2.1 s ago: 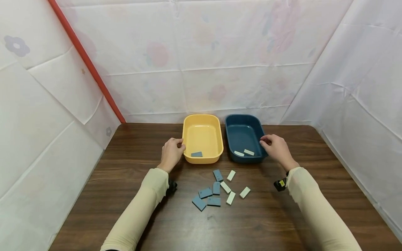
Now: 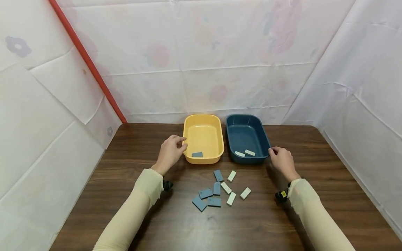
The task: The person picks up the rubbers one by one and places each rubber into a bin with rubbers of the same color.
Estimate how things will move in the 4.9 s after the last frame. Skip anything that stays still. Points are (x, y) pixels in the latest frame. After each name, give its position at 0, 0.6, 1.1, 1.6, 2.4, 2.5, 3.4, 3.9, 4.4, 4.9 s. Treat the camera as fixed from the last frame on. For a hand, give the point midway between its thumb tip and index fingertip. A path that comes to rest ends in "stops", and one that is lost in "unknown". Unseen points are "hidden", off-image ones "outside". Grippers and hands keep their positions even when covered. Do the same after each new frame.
blue-gray rubber: (205, 194) (205, 194) (205, 194) (205, 194) (207, 194) (207, 194) (209, 188) (208, 180) (207, 170) (205, 159)
left hand: (181, 142) (193, 161) (203, 178) (206, 191) (204, 196) (204, 196) (206, 190) (206, 181) (205, 170) (202, 159)

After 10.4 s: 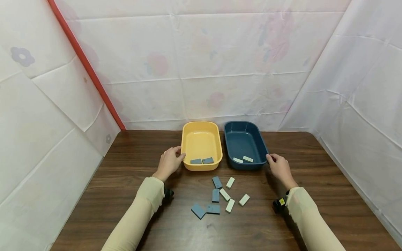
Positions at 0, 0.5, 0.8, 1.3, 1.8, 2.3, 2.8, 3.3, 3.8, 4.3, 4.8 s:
right hand: (263, 155) (263, 155) (263, 155) (263, 155) (264, 154) (264, 153) (247, 170) (242, 189) (240, 200) (239, 202) (237, 203)

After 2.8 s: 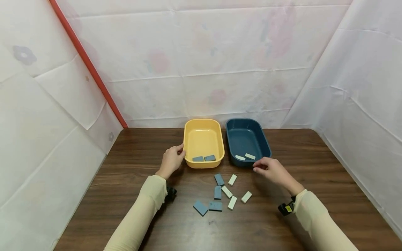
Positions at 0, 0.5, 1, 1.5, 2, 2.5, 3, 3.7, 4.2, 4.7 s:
white rubber: (246, 197) (246, 197) (246, 197) (246, 197) (245, 197) (246, 191) (247, 182) (252, 167) (253, 160) (255, 153)
right hand: (249, 168) (244, 187) (242, 197) (241, 200) (239, 200) (240, 193) (242, 184) (248, 170) (249, 162) (251, 154)

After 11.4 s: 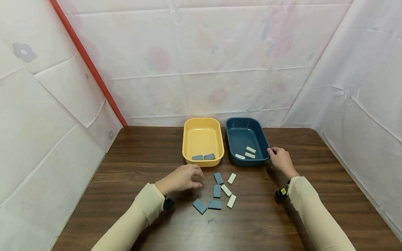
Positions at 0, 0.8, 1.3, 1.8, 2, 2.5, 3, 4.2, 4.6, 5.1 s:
blue-gray rubber: (200, 206) (200, 206) (201, 206) (201, 206) (200, 207) (200, 207) (201, 203) (198, 172) (195, 161) (191, 155)
left hand: (198, 184) (198, 204) (195, 209) (194, 210) (194, 211) (195, 212) (197, 207) (195, 173) (192, 164) (188, 156)

